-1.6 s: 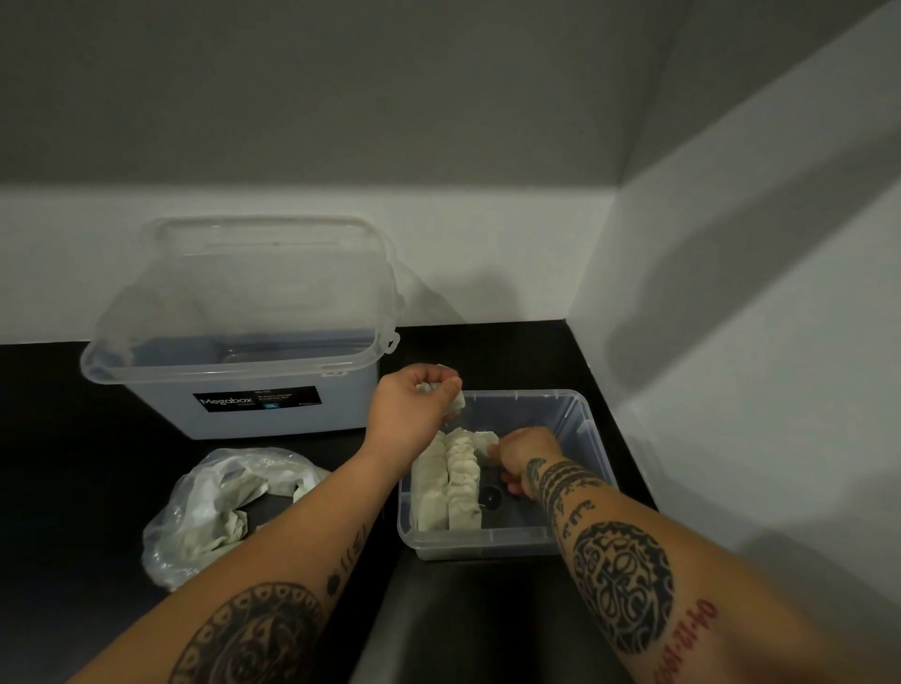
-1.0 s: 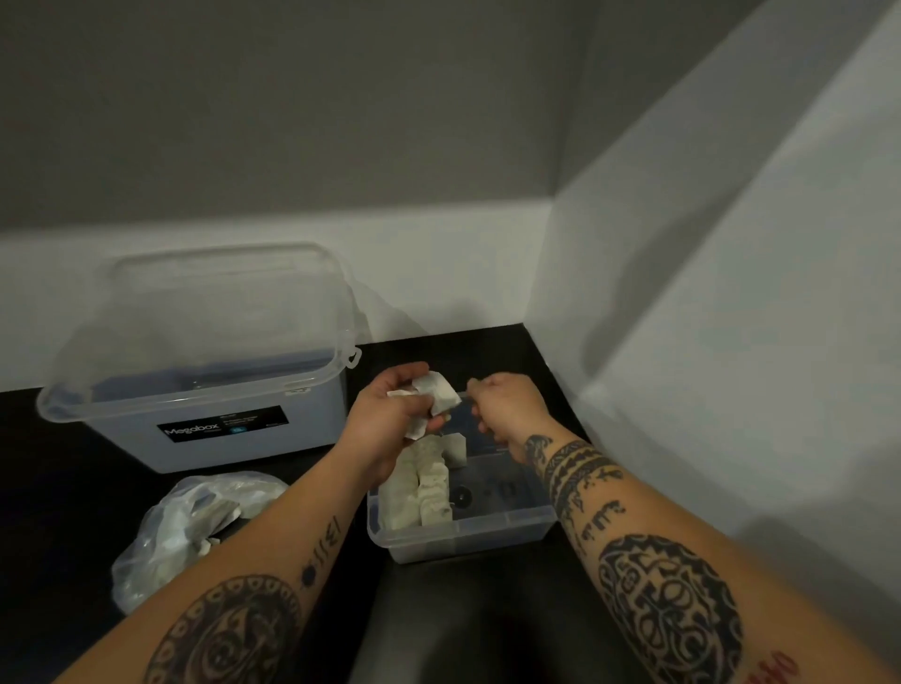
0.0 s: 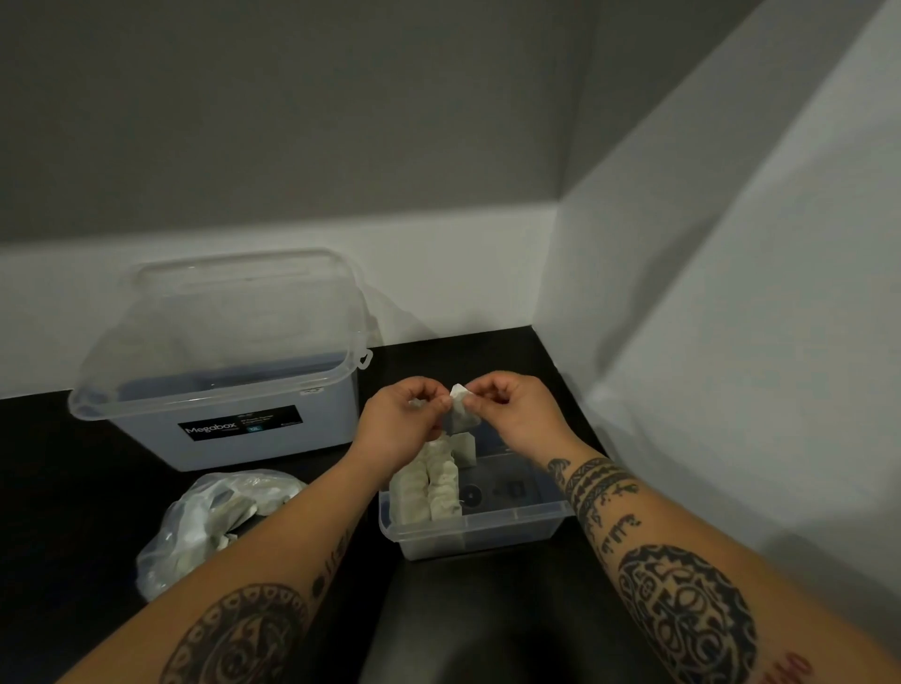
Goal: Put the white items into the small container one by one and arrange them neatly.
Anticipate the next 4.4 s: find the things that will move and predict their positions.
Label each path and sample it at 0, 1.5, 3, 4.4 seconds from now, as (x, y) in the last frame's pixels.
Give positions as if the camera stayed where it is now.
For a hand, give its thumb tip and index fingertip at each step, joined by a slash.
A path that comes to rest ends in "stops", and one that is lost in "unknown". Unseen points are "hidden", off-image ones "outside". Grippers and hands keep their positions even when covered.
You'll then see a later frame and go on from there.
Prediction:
white sachet: (462, 408) (464, 452) (464, 452) hidden
white sachet: hidden (421, 413) (443, 401) (468, 468)
left hand: (446, 397)/(450, 400) (426, 405)/(415, 376) (443, 391)/(452, 391) (446, 409)/(423, 372)
right hand: (465, 399)/(463, 388) (483, 430)/(488, 431) (456, 383)/(455, 371) (493, 414)/(484, 411)

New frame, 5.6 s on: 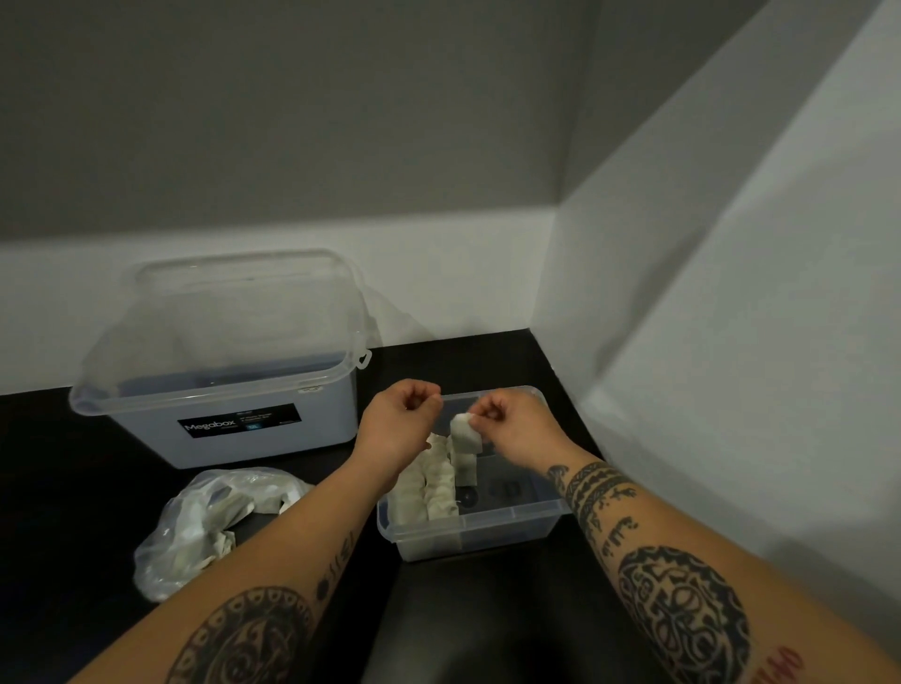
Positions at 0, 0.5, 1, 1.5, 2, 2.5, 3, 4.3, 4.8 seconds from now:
white sachet: (465, 433) (468, 468) (464, 469) (466, 467) (466, 467) (466, 467) (466, 467) hidden hidden
white sachet: hidden hidden (419, 416) (427, 388) (460, 388) (461, 398) (467, 416) (466, 478) (466, 478)
left hand: (436, 393)/(440, 387) (422, 393)/(429, 383) (413, 414)/(422, 377) (416, 380)/(421, 349) (453, 376)/(462, 374) (450, 379)/(458, 378) (438, 385)/(445, 371) (377, 410)/(390, 380) (248, 435)/(261, 421)
right hand: (469, 419)/(467, 416) (476, 456)/(474, 452) (474, 452)/(479, 454) (450, 367)/(452, 371) (465, 365)/(461, 360) (460, 375)/(462, 377) (468, 397)/(467, 397) (479, 441)/(475, 436) (309, 413)/(292, 411)

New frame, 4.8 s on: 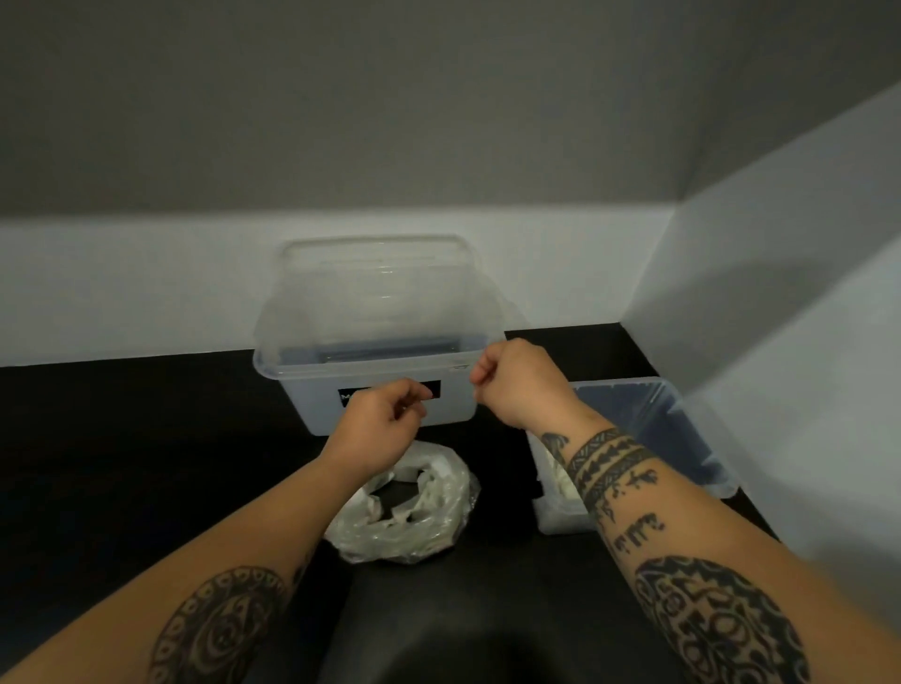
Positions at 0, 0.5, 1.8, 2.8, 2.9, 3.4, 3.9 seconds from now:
bunch of white sachets: hidden hidden (347, 475) (382, 452) (388, 453) (414, 433) (503, 397)
left hand: (417, 407)/(430, 395) (388, 526)/(393, 501) (349, 453)/(362, 461) (366, 428)/(407, 437) (362, 410)/(413, 432) (423, 410)/(430, 406) (510, 376)/(516, 373)
right hand: (482, 390)/(472, 387) (419, 506)/(416, 489) (375, 521)/(411, 511) (377, 429)/(387, 429) (385, 428)/(397, 430) (412, 405)/(424, 391) (537, 372)/(530, 374)

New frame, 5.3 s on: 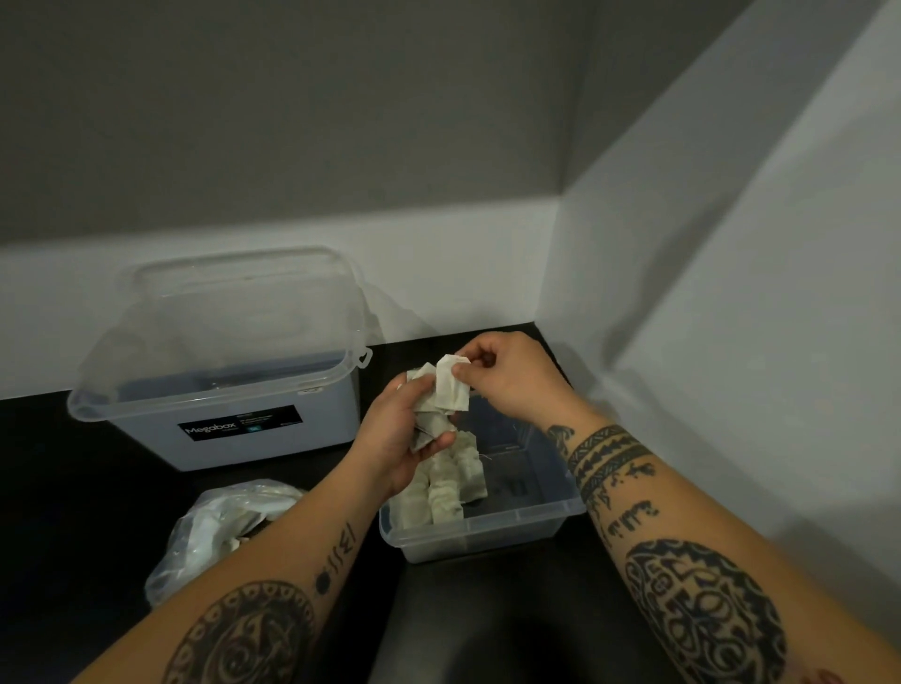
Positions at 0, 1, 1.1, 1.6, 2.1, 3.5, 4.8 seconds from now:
bunch of white sachets: (428, 409) (410, 395) (413, 395) (414, 393) (423, 397) (432, 403) (422, 401)
white sachet: (452, 384) (476, 452) (474, 469) (473, 482) (471, 490) (471, 490) hidden
white sachet: hidden hidden hidden hidden hidden (464, 397) (469, 489)
left hand: (436, 375)/(446, 372) (414, 367)/(413, 369) (418, 368)/(416, 371) (420, 369)/(416, 368) (427, 375)/(425, 370) (463, 390)/(459, 390) (439, 382)/(441, 382)
right hand: (455, 364)/(454, 363) (480, 429)/(477, 432) (479, 447)/(475, 449) (490, 468)/(484, 466) (471, 468)/(480, 463) (480, 366)/(470, 355) (472, 475)/(474, 461)

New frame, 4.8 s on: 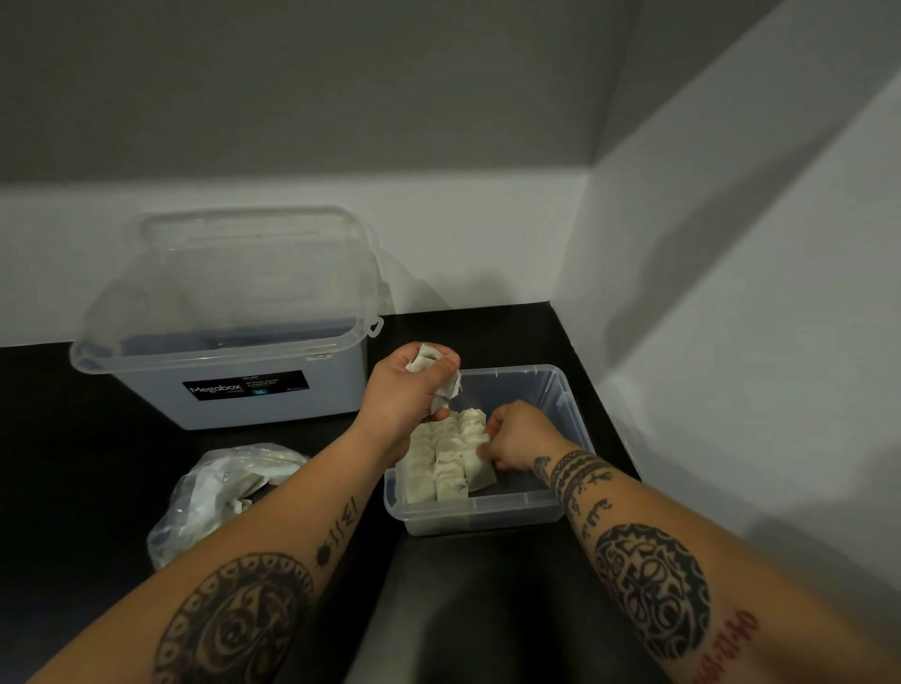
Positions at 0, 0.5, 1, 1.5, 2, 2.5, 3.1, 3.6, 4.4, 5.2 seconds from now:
bunch of white sachets: (435, 375) (447, 382) (443, 373) (444, 373) (432, 371) (431, 371) (437, 370) (446, 382) (432, 361) (427, 353)
white sachet: hidden hidden (483, 361) (492, 383) (494, 417) (483, 477) stops
white sachet: hidden hidden hidden hidden hidden hidden hidden hidden (493, 360) (490, 444)
left hand: (454, 356)/(456, 357) (450, 365)/(460, 355) (472, 361)/(466, 358) (476, 359)/(479, 356) (458, 356)/(461, 350) (452, 350)/(456, 348) (457, 349)/(458, 345) (460, 373)/(463, 364) (460, 353)/(457, 352) (456, 352)/(449, 344)
right hand: (480, 453)/(483, 439) (498, 422)/(501, 417) (485, 358)/(489, 352) (479, 352)/(481, 353) (489, 390)/(488, 390) (485, 467)/(486, 459) (482, 467)/(483, 457) (495, 362)/(488, 365) (491, 349)/(494, 346) (493, 429)/(490, 423)

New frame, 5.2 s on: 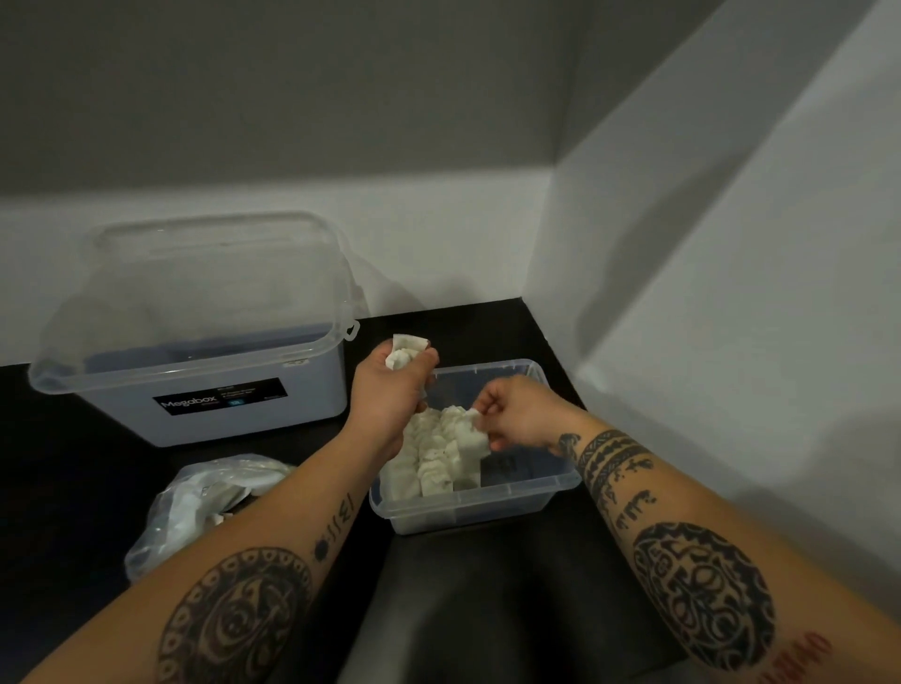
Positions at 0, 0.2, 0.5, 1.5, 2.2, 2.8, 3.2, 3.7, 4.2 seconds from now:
bunch of white sachets: (405, 353) (403, 351) (404, 351) (419, 358) (425, 358) (413, 360) (419, 367) (429, 366) (421, 370)
white sachet: (472, 436) (475, 468) (465, 473) (466, 475) (466, 475) hidden hidden hidden hidden
white sachet: hidden hidden hidden (443, 374) (464, 373) (467, 477) stops
left hand: (433, 350)/(426, 343) (428, 347)/(419, 338) (429, 349)/(421, 340) (444, 353)/(440, 345) (451, 362)/(446, 345) (435, 357)/(425, 343) (417, 366)/(422, 347) (445, 372)/(431, 354) (434, 368)/(425, 367)
right hand: (474, 423)/(471, 417) (482, 462)/(479, 456) (468, 471)/(474, 469) (449, 359)/(454, 358) (463, 361)/(461, 356) (474, 478)/(479, 471) (469, 488)/(473, 472) (476, 373)/(470, 367) (453, 394)/(448, 350)

